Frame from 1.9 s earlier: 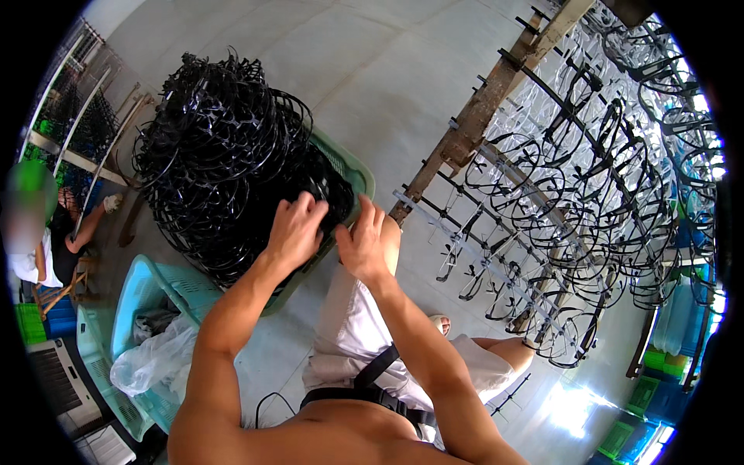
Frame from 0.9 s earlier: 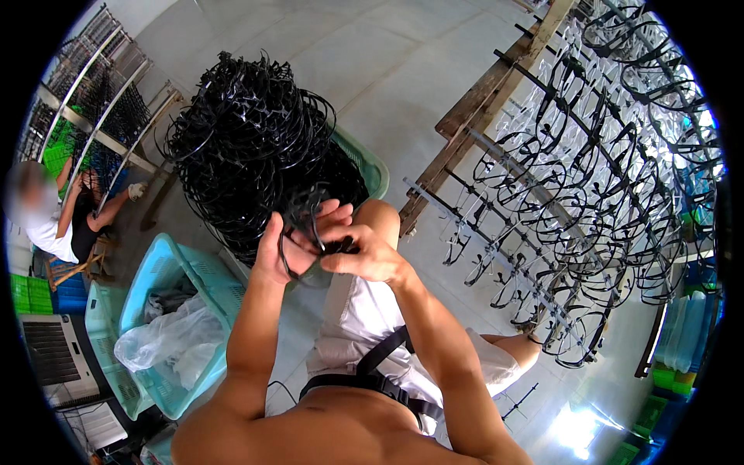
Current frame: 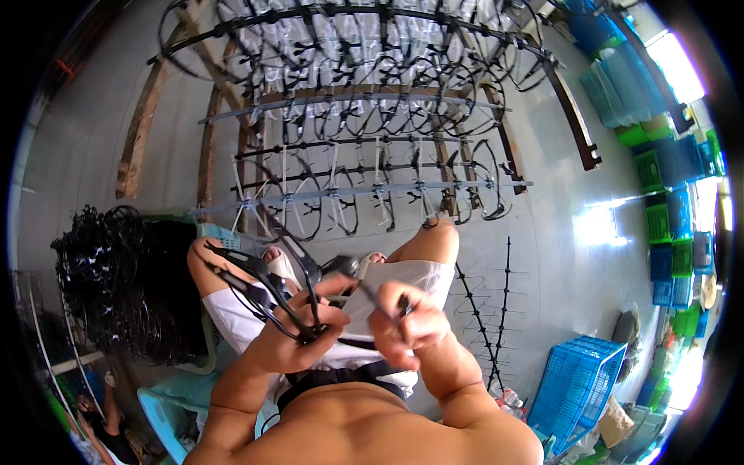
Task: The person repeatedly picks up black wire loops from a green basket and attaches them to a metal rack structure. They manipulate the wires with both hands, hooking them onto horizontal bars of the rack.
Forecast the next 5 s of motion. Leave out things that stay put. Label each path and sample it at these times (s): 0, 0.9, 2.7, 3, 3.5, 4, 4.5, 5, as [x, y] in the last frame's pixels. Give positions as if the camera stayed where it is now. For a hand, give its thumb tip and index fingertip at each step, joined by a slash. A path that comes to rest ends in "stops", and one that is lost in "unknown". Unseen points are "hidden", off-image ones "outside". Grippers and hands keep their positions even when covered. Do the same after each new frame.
bunch of black eyeglass frames: [273, 285] [313, 258] [313, 244] [313, 247] [313, 274] [319, 290] [308, 262] [308, 259]
black eyeglass frame: [372, 288] [439, 183] [453, 193] [451, 188] [458, 186] stops
black eyeglass frame: hidden hidden hidden hidden hidden [396, 240] [410, 187] [415, 185]
left hand: [327, 329]/[330, 319] [370, 237]/[369, 229] [376, 226]/[372, 221] [378, 232]/[374, 228] [351, 272]/[366, 236] [347, 296]/[364, 270] [378, 241]/[378, 232] [378, 238]/[375, 233]
right hand: [416, 316]/[391, 316] [443, 166]/[439, 171] [459, 174]/[453, 179] [457, 165]/[450, 169] [370, 291]/[366, 259] [418, 259]/[409, 260] [412, 166]/[409, 172] [418, 171]/[415, 176]

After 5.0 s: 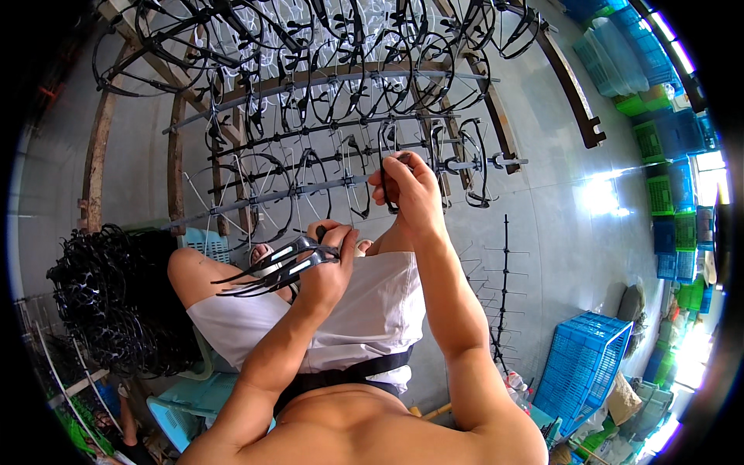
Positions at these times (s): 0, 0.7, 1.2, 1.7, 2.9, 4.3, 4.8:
bunch of black eyeglass frames: [279, 264] [275, 258] [284, 284] [274, 281] [238, 287] [229, 275] [227, 273]
black eyeglass frame: hidden hidden hidden [339, 263] [342, 175] [347, 191] [350, 190]
left hand: [352, 234]/[348, 230] [354, 218]/[348, 217] [290, 282]/[313, 232] [298, 291]/[290, 244] [305, 245]/[303, 238] [297, 226]/[293, 222] [299, 227]/[296, 220]
right hand: [390, 158]/[388, 163] [395, 166]/[391, 173] [338, 291]/[340, 263] [372, 264]/[371, 266] [319, 188]/[345, 152] [335, 189]/[354, 173] [339, 184]/[358, 165]

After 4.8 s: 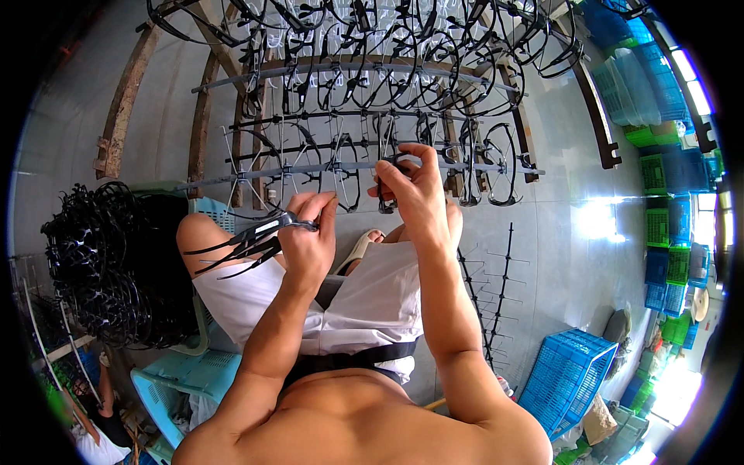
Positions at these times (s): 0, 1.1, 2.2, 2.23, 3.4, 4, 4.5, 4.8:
bunch of black eyeglass frames: [250, 242] [204, 262] [220, 264] [220, 264] [225, 252] [222, 251] hidden hidden
black eyeglass frame: hidden [365, 239] [328, 172] [329, 172] [328, 183] [329, 177] [299, 186] hidden
black eyeglass frame: hidden hidden hidden hidden hidden hidden [237, 280] [257, 178]
left hand: [333, 203]/[332, 196] [261, 255]/[260, 221] [284, 219]/[281, 211] [285, 219]/[281, 212] [280, 204]/[276, 200] [284, 214]/[281, 206] [190, 278]/[213, 223] [238, 224]/[230, 210]
right hand: [382, 165]/[399, 151] [392, 219]/[372, 203] [333, 153]/[335, 156] [333, 153]/[335, 157] [339, 169]/[340, 170] [340, 151]/[339, 146] [275, 272]/[264, 270] [277, 154]/[270, 154]

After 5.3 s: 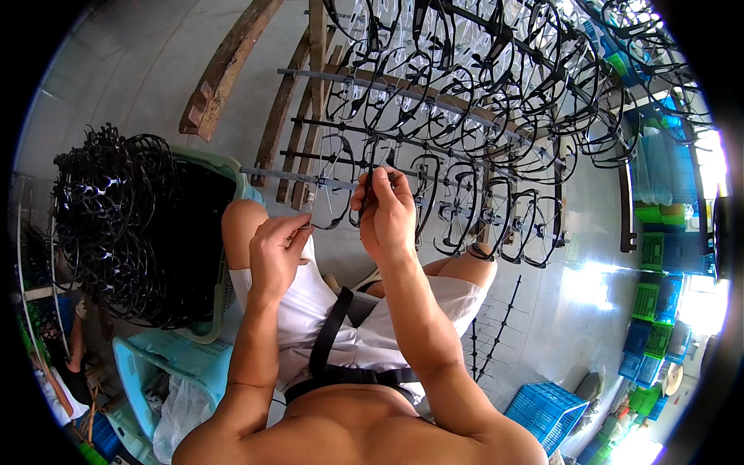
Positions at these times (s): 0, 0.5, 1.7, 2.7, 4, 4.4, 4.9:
second bunch of black eyeglass frames: hidden hidden hidden hidden [198, 297] [218, 286] [241, 261]
black eyeglass frame: hidden hidden hidden hidden [232, 224] [294, 188] [303, 182]
left hand: [309, 230]/[306, 217] [307, 229]/[305, 217] [310, 223]/[309, 214] [220, 221]/[210, 200] [179, 295]/[179, 285] [281, 255]/[274, 243] [313, 240]/[303, 232]
right hand: [384, 170]/[378, 172] [383, 168]/[378, 171] [383, 165]/[379, 169] [274, 279]/[272, 241] [261, 242]/[260, 239] [324, 153]/[330, 158] [311, 155]/[316, 168]

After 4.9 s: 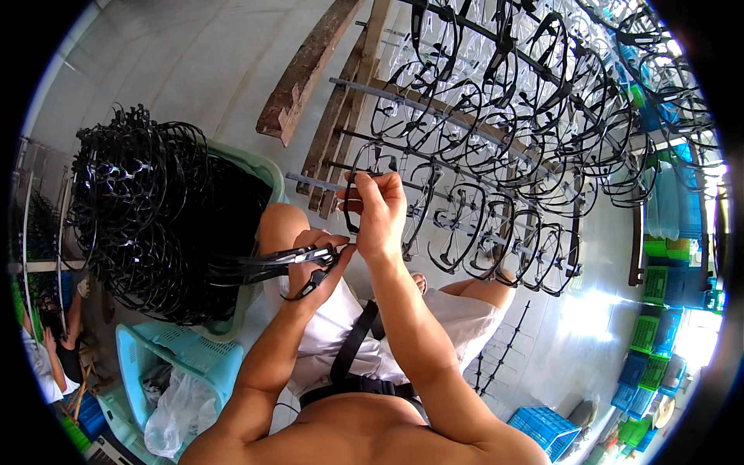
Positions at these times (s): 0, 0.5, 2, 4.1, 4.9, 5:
second bunch of black eyeglass frames: [277, 265] [286, 246] [270, 182] [286, 279] [327, 186] [329, 187]
gray rod with wire hooks: [432, 214] [432, 214] [460, 209] hidden hidden hidden
black rod with wire hooks: hidden hidden hidden [483, 216] [442, 213] [443, 217]
left hand: [351, 252]/[343, 243] [355, 240]/[347, 236] [303, 174]/[298, 169] [330, 272]/[319, 230] [356, 195]/[352, 198] [361, 196]/[356, 195]
right hand: [365, 171]/[367, 183] [361, 187]/[365, 200] [557, 256]/[562, 255] [579, 267]/[584, 264] [503, 243]/[498, 247] [506, 253]/[502, 257]

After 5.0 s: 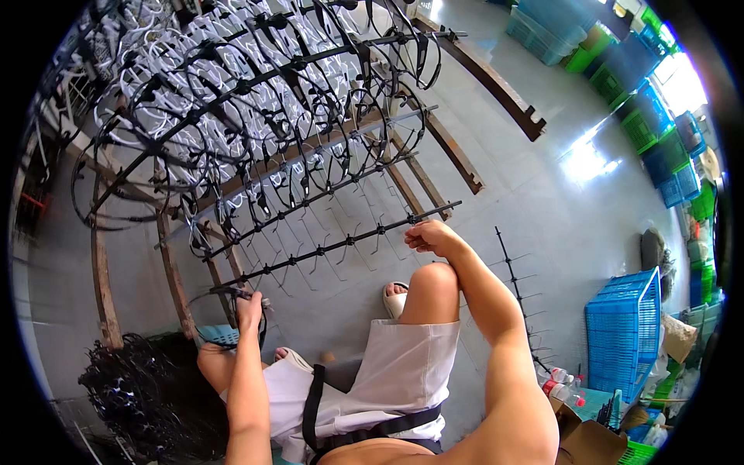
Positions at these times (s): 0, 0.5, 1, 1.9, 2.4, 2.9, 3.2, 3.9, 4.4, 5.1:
second bunch of black eyeglass frames: [230, 305] [236, 322] [245, 344] [234, 394] [304, 370] [380, 371] [383, 320] [382, 300] [378, 297] [377, 295]
black eyeglass frame: hidden hidden hidden hidden [368, 377] [439, 206] [427, 195] [427, 197] [427, 198] [434, 200]
black rod with wire hooks: [335, 246] [357, 253] [334, 248] stops
left hand: [256, 291]/[255, 292] [268, 316]/[267, 325] [263, 325]/[271, 329] [241, 397]/[261, 390] [338, 380]/[345, 366] [367, 395]/[395, 391] [376, 316]/[371, 306] [363, 285]/[363, 286] stops
right hand: [408, 227]/[408, 234] [448, 230]/[442, 236] [462, 206]/[459, 211] [285, 414]/[273, 380] [408, 384]/[379, 358] [450, 184]/[455, 189] [425, 186]/[435, 194] [427, 189]/[435, 197] [425, 185]/[432, 196] [435, 193]/[441, 203]

